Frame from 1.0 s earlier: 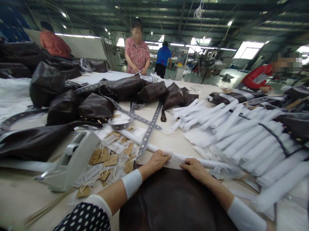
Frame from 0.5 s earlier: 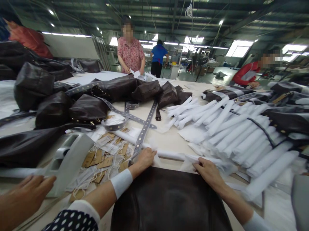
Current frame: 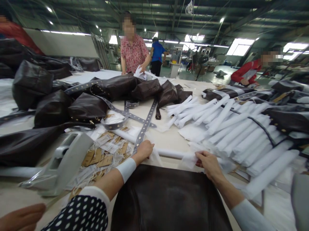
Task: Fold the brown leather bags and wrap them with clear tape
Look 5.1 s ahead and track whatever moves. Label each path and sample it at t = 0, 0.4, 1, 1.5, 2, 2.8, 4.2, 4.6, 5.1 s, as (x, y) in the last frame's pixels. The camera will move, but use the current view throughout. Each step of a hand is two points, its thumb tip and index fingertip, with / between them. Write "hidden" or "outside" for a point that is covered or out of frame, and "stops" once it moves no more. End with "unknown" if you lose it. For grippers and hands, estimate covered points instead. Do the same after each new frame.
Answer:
brown leather bag: (169, 200) (171, 209) (175, 206) (181, 181) (178, 185) (179, 187) (171, 211) (169, 208) (167, 207)
translucent white paper strip: (189, 159) (188, 176) (185, 214) outside stops
translucent white paper strip: (154, 157) (153, 173) (149, 214) outside outside outside outside outside outside
left hand: (157, 146)/(154, 143) (156, 181)/(155, 165) outside (182, 170)/(170, 169) (179, 174)/(169, 173) (182, 179)/(174, 174) outside outside outside
right hand: (196, 151)/(196, 155) (213, 174)/(212, 167) (229, 212)/(224, 201) outside outside outside outside outside/(186, 230) outside/(189, 229)

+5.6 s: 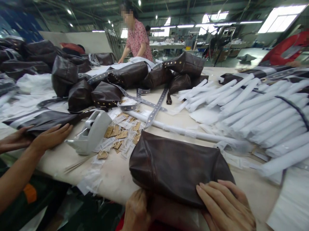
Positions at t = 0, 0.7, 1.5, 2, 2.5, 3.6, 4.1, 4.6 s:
brown leather bag: (180, 168) (176, 160) (177, 159) (179, 159) (176, 162) (170, 162) (171, 161) (175, 163)
translucent white paper strip: (149, 202) (147, 212) stops
white paper-wrapped strap: hidden hidden hidden hidden hidden outside (296, 155) (261, 209)
left hand: (143, 199)/(152, 192) (157, 168)/(162, 158) (162, 166)/(165, 166) (172, 172)/(169, 179) (150, 171)/(160, 169) (164, 190)/(184, 189) (161, 189)/(182, 188) (168, 202)/(182, 186)
right hand: (208, 199)/(194, 191) (199, 179)/(194, 168) (196, 179)/(184, 168) (187, 175)/(180, 180) (211, 183)/(191, 173) (206, 199)/(195, 185) (290, 142)/(293, 150) (276, 214)/(270, 207)

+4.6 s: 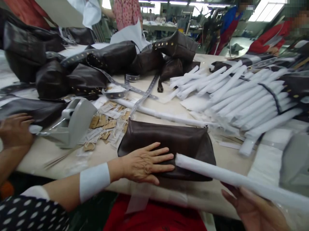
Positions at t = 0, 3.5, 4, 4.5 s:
brown leather bag: (167, 149) hidden (175, 149) (172, 148)

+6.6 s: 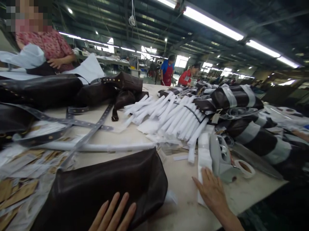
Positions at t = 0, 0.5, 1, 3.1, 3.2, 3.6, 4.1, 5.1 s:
brown leather bag: hidden hidden (101, 200) (118, 185) (103, 190) (86, 198) (48, 215) (114, 196)
long white tissue strip: (205, 164) (207, 172) (209, 176) hidden hidden hidden hidden hidden
right hand: (196, 178)/(201, 169) (202, 169)/(205, 168) (215, 175)/(207, 171) unknown

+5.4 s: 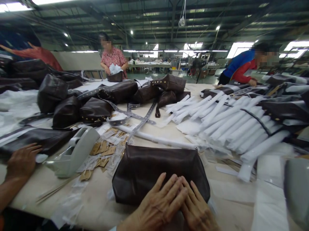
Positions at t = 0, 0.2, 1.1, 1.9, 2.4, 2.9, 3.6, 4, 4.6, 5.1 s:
translucent white paper strip: hidden hidden (183, 126) (187, 169) (187, 172) (188, 175) (188, 174) (187, 176) stops
left hand: (173, 205)/(184, 190) (174, 204)/(184, 190) (177, 199)/(186, 192) (174, 203)/(184, 193) (174, 199)/(187, 189) (172, 199)/(188, 194) (175, 200)/(188, 192) (175, 200)/(189, 193) (177, 203)/(190, 197) (182, 212)/(191, 200)
right hand: (185, 203)/(173, 190) (184, 205)/(176, 197) (180, 129)/(185, 132) (197, 187)/(190, 186) (196, 193)/(188, 193) outside/(210, 220) outside/(178, 212) outside/(190, 228) outside (207, 226)/(193, 219)

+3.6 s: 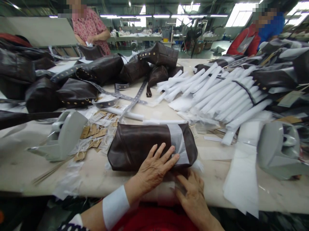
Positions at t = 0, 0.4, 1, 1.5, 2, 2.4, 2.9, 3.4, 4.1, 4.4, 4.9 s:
brown leather bag: (152, 147) (152, 147) (153, 146) (153, 147) (153, 147) (151, 147) (151, 147) (151, 147) (143, 146) hidden hidden
left hand: (167, 165)/(178, 157) (166, 165)/(178, 158) (169, 167)/(179, 161) (173, 172)/(181, 162) (173, 174)/(181, 166) (172, 172)/(177, 169) (173, 172)/(181, 162) (174, 169)/(180, 159) (173, 166)/(183, 156) unknown
right hand: (178, 187)/(170, 173) (189, 185)/(179, 182) (197, 184)/(186, 183) (193, 179)/(181, 176) (201, 191)/(187, 187) (182, 149)/(181, 152) (181, 148)/(180, 152) (180, 145)/(180, 152) (252, 151)/(257, 148) outside outside

